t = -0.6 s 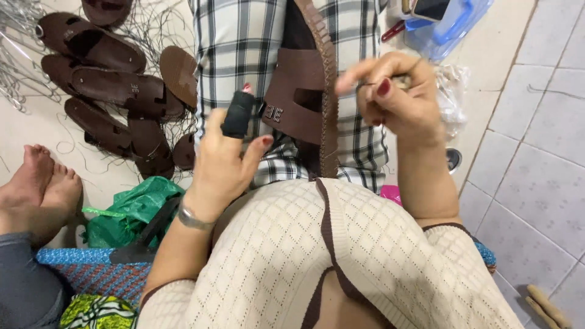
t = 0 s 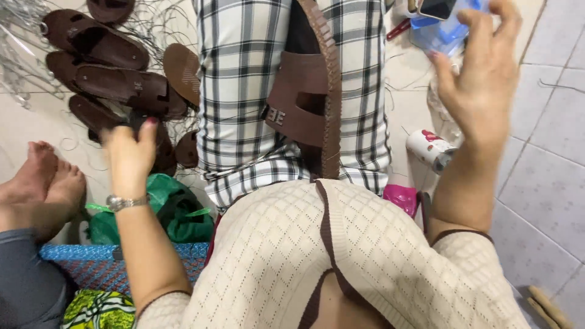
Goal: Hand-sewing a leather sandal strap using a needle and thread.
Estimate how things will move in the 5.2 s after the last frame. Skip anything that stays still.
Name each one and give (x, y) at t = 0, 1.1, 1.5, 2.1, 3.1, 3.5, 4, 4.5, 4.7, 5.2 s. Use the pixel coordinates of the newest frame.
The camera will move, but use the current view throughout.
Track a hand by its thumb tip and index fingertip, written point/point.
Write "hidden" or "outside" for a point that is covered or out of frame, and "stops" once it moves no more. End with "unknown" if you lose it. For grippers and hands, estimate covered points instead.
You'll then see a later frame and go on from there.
wooden-handled sewing awl: hidden (389, 83) hidden hidden (384, 88) (384, 92) (385, 97) (412, 121) (402, 99) hidden
left hand: (156, 120)/(152, 140) (338, 153)/(310, 45) (347, 145)/(305, 45) (247, 159)/(239, 137) (302, 146)/(298, 139) (304, 137)/(295, 128) (304, 144)/(304, 130) (244, 136)/(235, 119) (247, 137)/(237, 122) (184, 143)/(166, 131)
right hand: (430, 52)/(433, 25) (394, 102)/(352, 73) (361, 94)/(331, 72) (330, 100)/(330, 82) (389, 96)/(364, 82) (366, 94)/(362, 98) (407, 105)/(365, 79) (376, 141)/(375, 146) (377, 89)/(379, 80) (560, 36)/(562, 9)

